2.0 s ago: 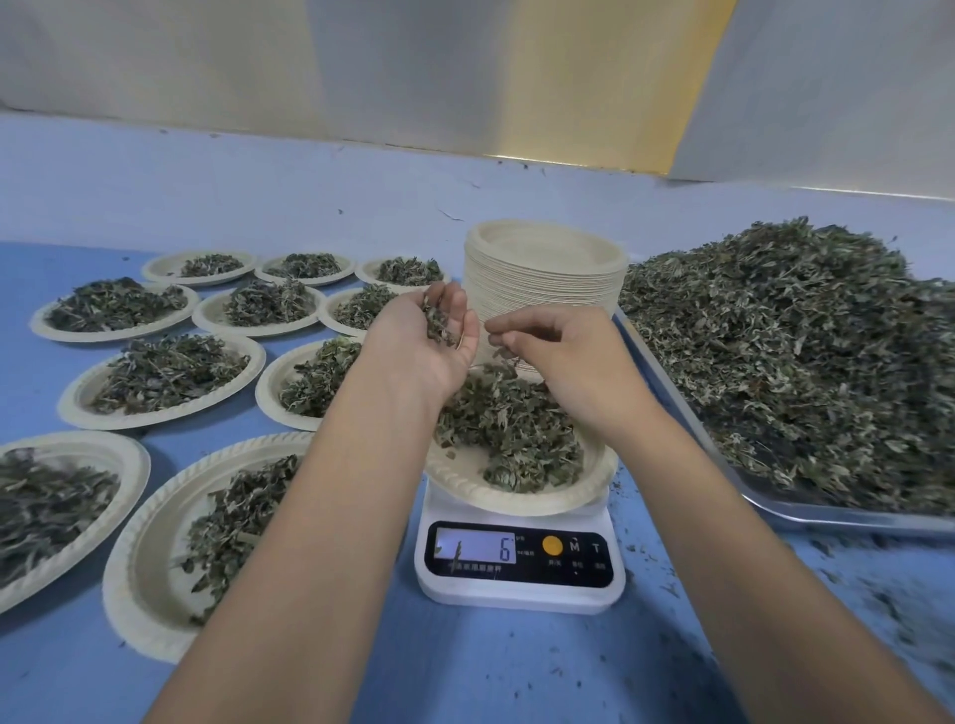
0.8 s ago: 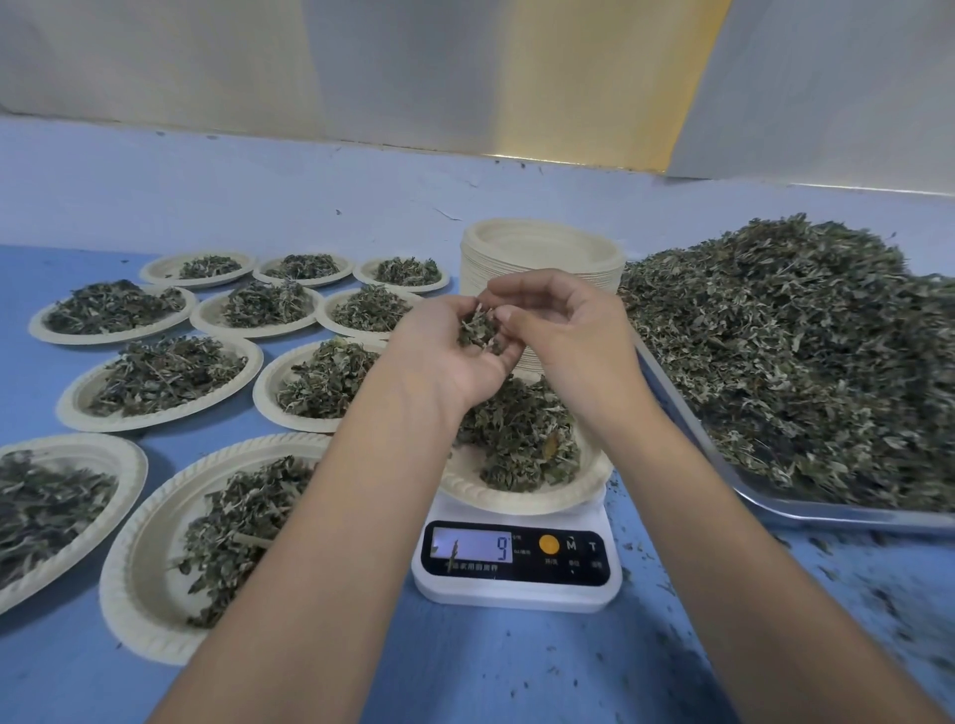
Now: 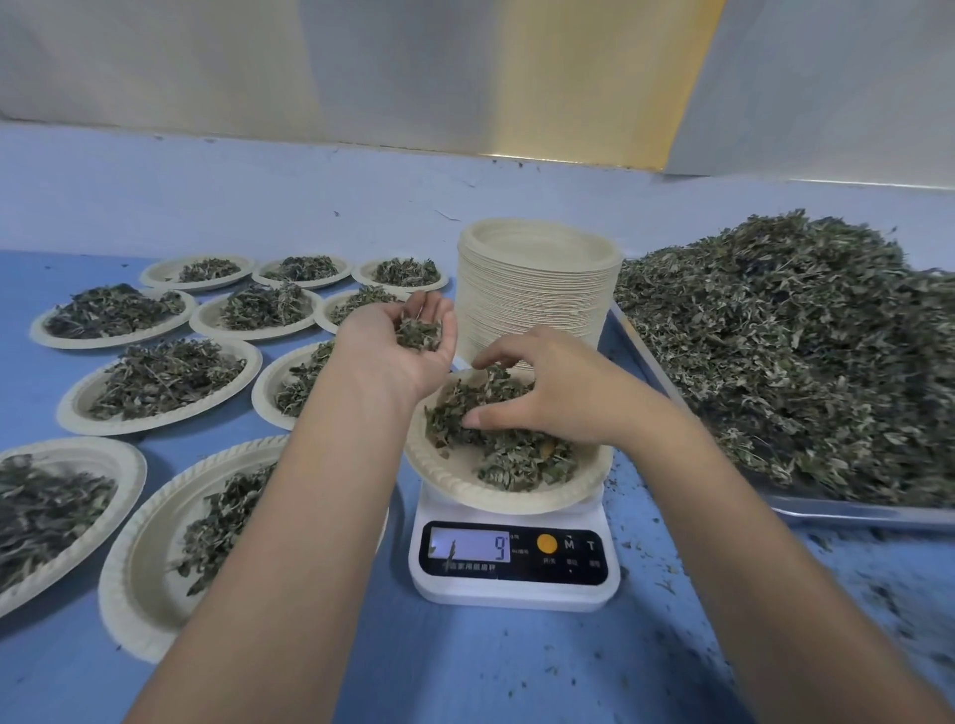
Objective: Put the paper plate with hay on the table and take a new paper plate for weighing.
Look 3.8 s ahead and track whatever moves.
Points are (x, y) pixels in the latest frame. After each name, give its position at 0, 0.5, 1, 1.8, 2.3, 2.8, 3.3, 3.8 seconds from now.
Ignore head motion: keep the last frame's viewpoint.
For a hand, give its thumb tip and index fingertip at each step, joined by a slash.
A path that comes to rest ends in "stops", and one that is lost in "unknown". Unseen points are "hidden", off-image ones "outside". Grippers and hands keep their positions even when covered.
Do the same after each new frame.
small handful of hay: (418, 333) (433, 339) (494, 338) (482, 334) (583, 321) (746, 405) hidden hidden
left hand: (411, 309)/(428, 291) (432, 312)/(448, 297) (487, 288)/(527, 307) (479, 310)/(492, 297) (577, 301)/(599, 287) (757, 328)/(744, 348) (684, 340)/(710, 320) (438, 329)/(470, 304)
right hand: (458, 420)/(467, 366) (498, 333)/(492, 327) (478, 327)/(469, 300) (481, 316)/(476, 294) (584, 297)/(565, 288) (790, 371)/(758, 354) (709, 353)/(712, 329) (594, 352)/(569, 339)

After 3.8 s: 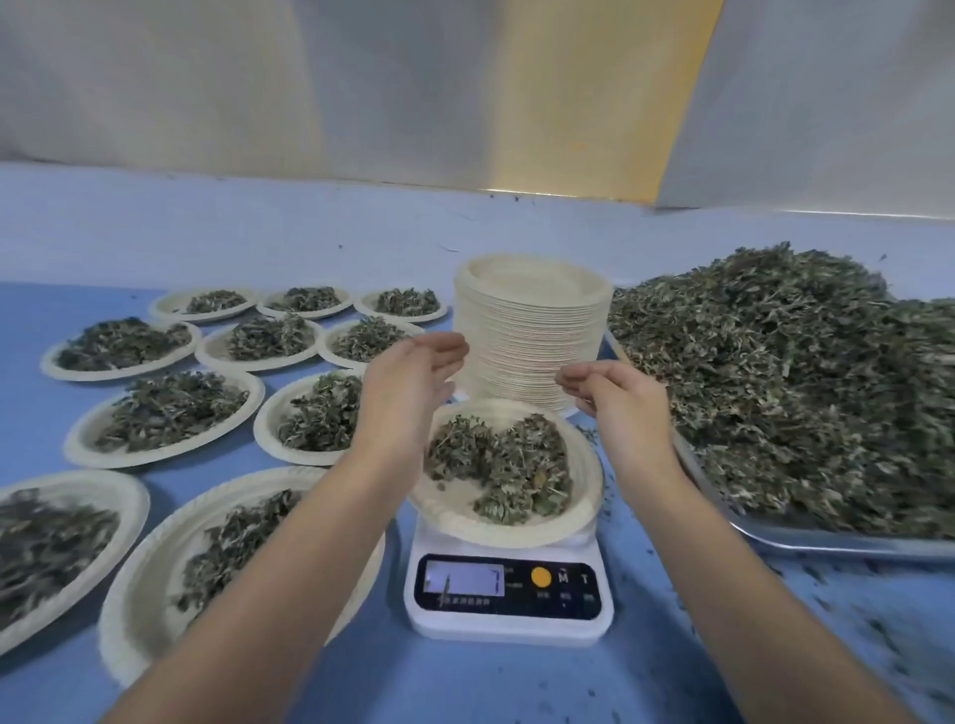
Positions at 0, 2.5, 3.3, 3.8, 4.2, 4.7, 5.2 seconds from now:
paper plate with hay: (504, 473) outside outside stops
paper plate: (534, 281) (534, 281) (534, 281) (532, 279) (508, 239) (505, 339) (510, 438)
left hand: (435, 363)/(465, 339) outside (392, 303)/(407, 275) (384, 324)/(399, 290) (430, 296)/(450, 302) (428, 359)/(434, 359) (392, 404)/(416, 427)
right hand: (587, 384)/(561, 372) (190, 383)/(138, 375) (504, 272)/(497, 271) (519, 293)/(502, 289) (511, 293)/(490, 264) (588, 323)/(600, 281) (639, 410)/(596, 394)

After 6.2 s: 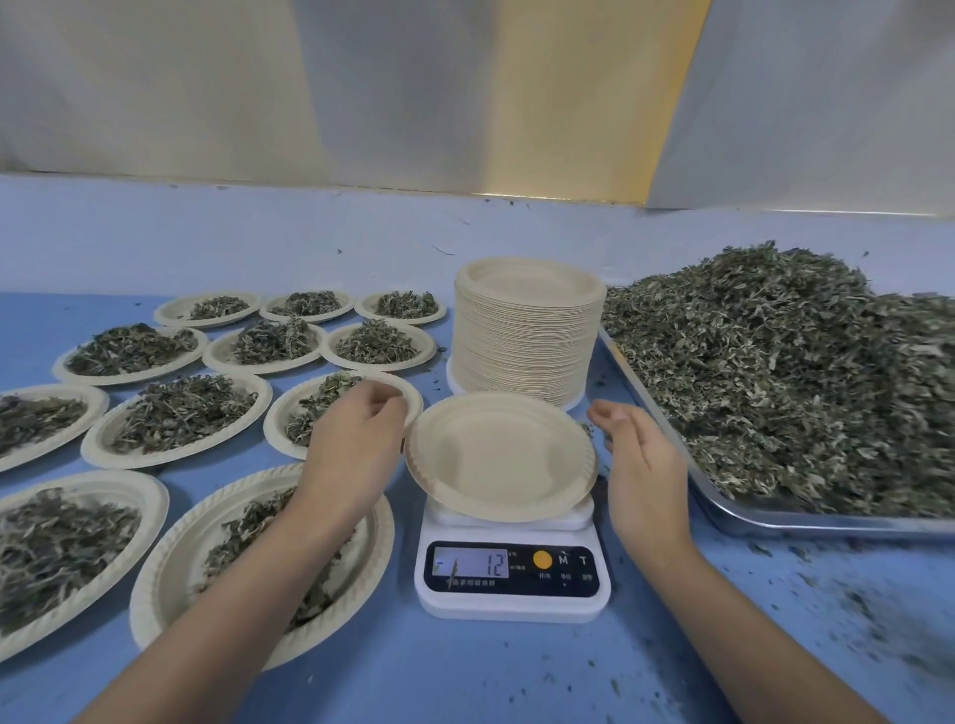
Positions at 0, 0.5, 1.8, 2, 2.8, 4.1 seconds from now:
handful of hay: hidden hidden hidden hidden (704, 397) (528, 356)
left hand: (393, 394)/(411, 404) (400, 398)/(420, 406) (662, 350)/(704, 352) (661, 349)/(703, 350) (628, 353)/(667, 356) (466, 326)/(494, 348)
right hand: (618, 413)/(588, 401) (624, 414)/(593, 407) (682, 417)/(766, 388) (671, 409)/(708, 374) (663, 414)/(663, 405) (544, 319)/(521, 309)

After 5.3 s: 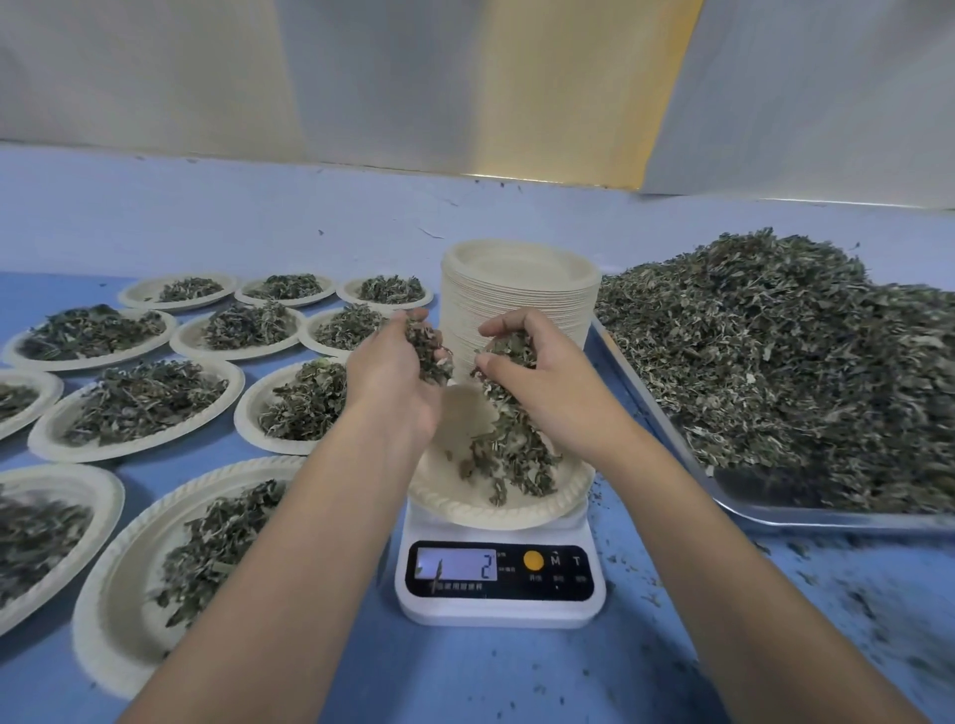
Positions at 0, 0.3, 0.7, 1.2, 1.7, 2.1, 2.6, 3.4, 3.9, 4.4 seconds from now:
handful of hay: (430, 352) (424, 346) (423, 346) (428, 352) (431, 354) (433, 356) (462, 341) (439, 343) (451, 335) (471, 346)
left hand: (399, 322)/(423, 314) (397, 317)/(421, 307) (396, 315)/(424, 307) (399, 320)/(425, 311) (407, 328)/(429, 315) (409, 333)/(426, 320) (439, 317)/(467, 311) (406, 313)/(441, 306) (427, 315)/(459, 309) (453, 313)/(487, 313)
right hand: (475, 348)/(475, 327) (480, 345)/(456, 350) (519, 327)/(485, 307) (511, 339)/(474, 335) (506, 342)/(481, 327) (493, 344)/(480, 328) (446, 363)/(441, 320) (516, 337)/(507, 339) (450, 357)/(451, 326) (474, 348)/(477, 337)

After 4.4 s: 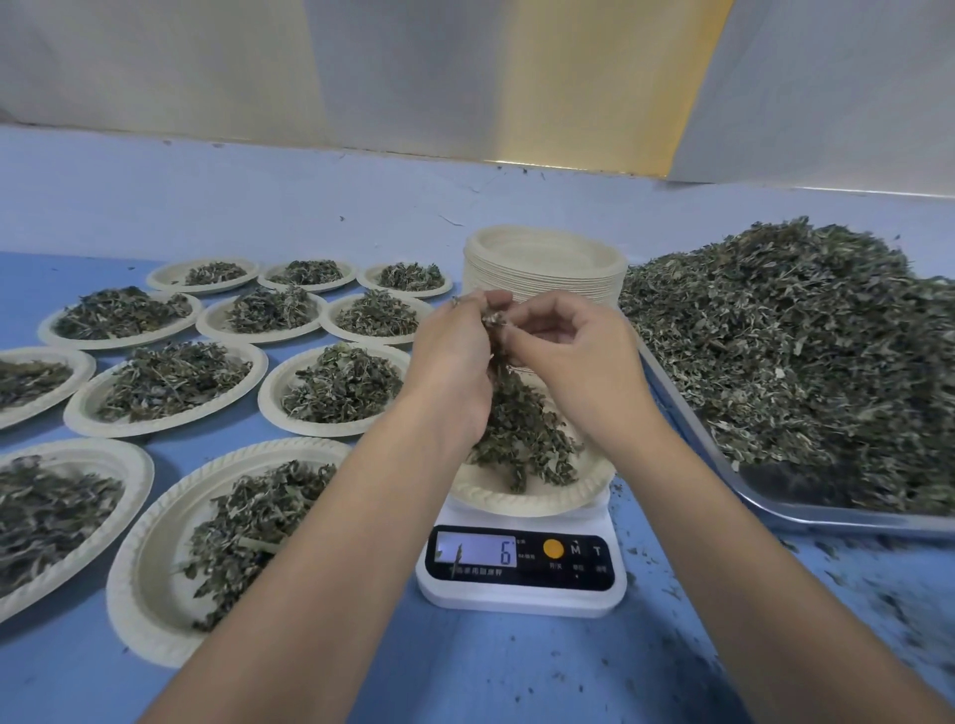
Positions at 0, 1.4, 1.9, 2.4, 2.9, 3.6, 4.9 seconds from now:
paper plate: (518, 445) (518, 445) (518, 445) (518, 445) (518, 445) (518, 445) (450, 411)
handful of hay: (494, 331) (463, 322) (471, 326) (671, 287) (753, 410) hidden hidden
left hand: (477, 298)/(511, 299) (449, 299)/(477, 288) (455, 302)/(485, 288) (650, 275)/(662, 252) (796, 307)/(787, 313) (597, 317)/(618, 295) (376, 375)/(396, 344)
right hand: (497, 334)/(501, 322) (506, 330)/(498, 318) (509, 338)/(491, 323) (687, 285)/(664, 286) (818, 379)/(782, 358) (702, 297)/(647, 292) (536, 343)/(509, 323)

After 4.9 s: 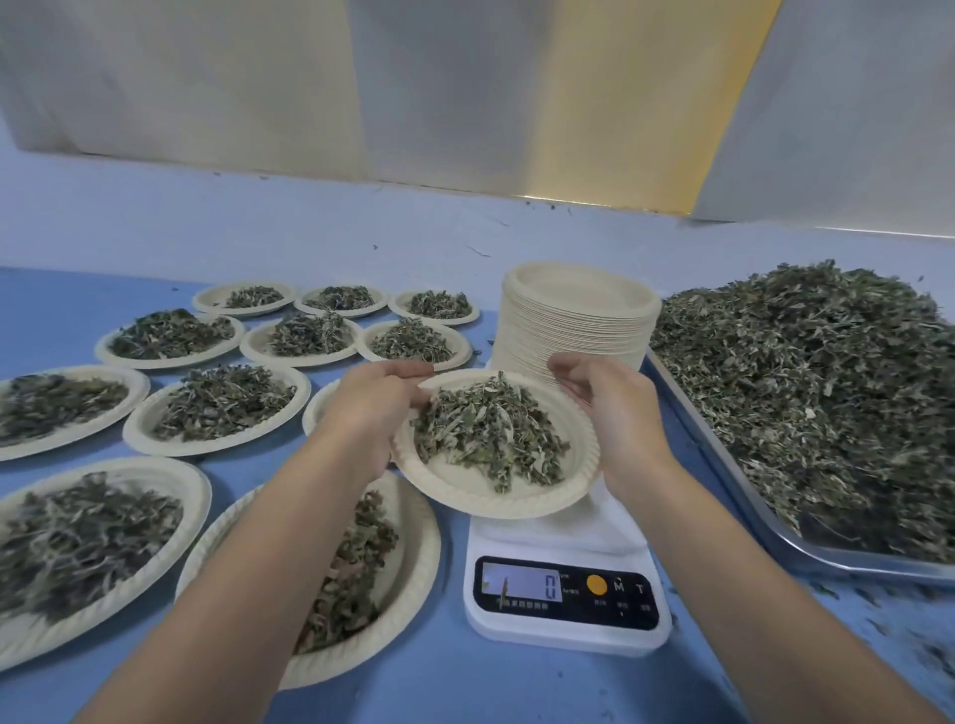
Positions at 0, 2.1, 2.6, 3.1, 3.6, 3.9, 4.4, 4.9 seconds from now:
paper plate: (495, 443) hidden outside hidden hidden hidden hidden hidden
paper plate: (582, 291) (582, 291) (582, 291) (582, 291) (581, 286) (585, 284) (520, 295) (564, 428)
left hand: (420, 404)/(440, 375) (108, 261)/(143, 250) (208, 246)/(238, 227) (435, 279)/(468, 256) (448, 299)/(482, 281) (455, 302)/(488, 285) (457, 308)/(474, 322) (456, 379)/(464, 435)

